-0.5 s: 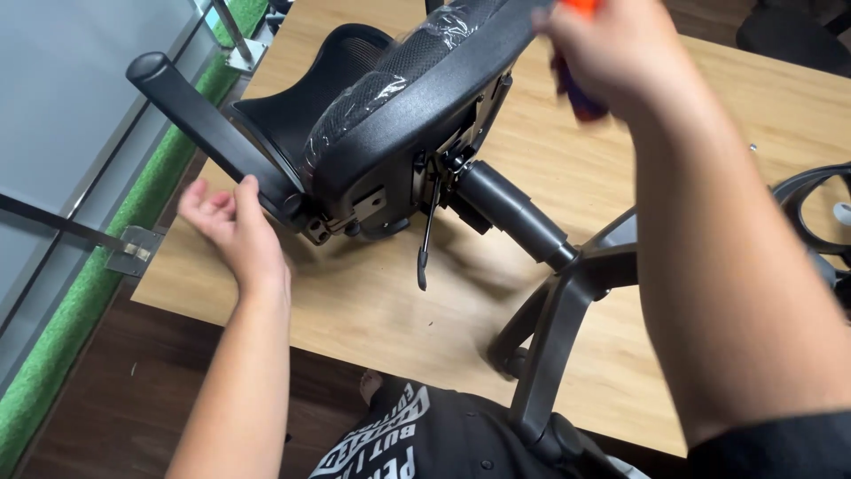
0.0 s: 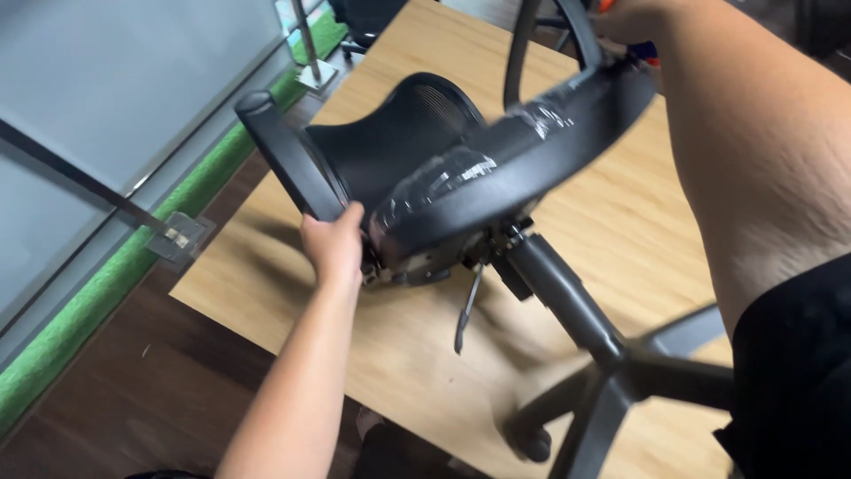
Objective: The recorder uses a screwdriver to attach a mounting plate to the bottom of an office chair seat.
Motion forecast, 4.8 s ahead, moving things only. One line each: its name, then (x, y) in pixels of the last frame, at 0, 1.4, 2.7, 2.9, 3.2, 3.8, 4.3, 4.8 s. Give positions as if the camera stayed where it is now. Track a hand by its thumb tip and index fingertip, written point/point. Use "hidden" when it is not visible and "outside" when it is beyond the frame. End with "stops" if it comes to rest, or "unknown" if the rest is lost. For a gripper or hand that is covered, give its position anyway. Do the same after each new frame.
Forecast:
black office chair with plastic-wrapped seat: (499, 180) (604, 237) (651, 152) (685, 169) (681, 210) stops
orange-handled screwdriver: (614, 13) outside outside outside (701, 379) (612, 401) (664, 444) (664, 444)
left hand: (359, 200)/(342, 197) (393, 157)/(380, 152) (484, 29)/(486, 22) (501, 46)/(478, 23) (466, 126)/(468, 119) (478, 311)/(467, 273) (532, 318)/(526, 274) (532, 318)/(524, 273)
right hand: (598, 25)/(607, 19) (776, 132)/(804, 134) outside outside (680, 363)/(675, 368) (598, 397)/(610, 396) (566, 337)/(601, 312) (553, 345)/(589, 316)

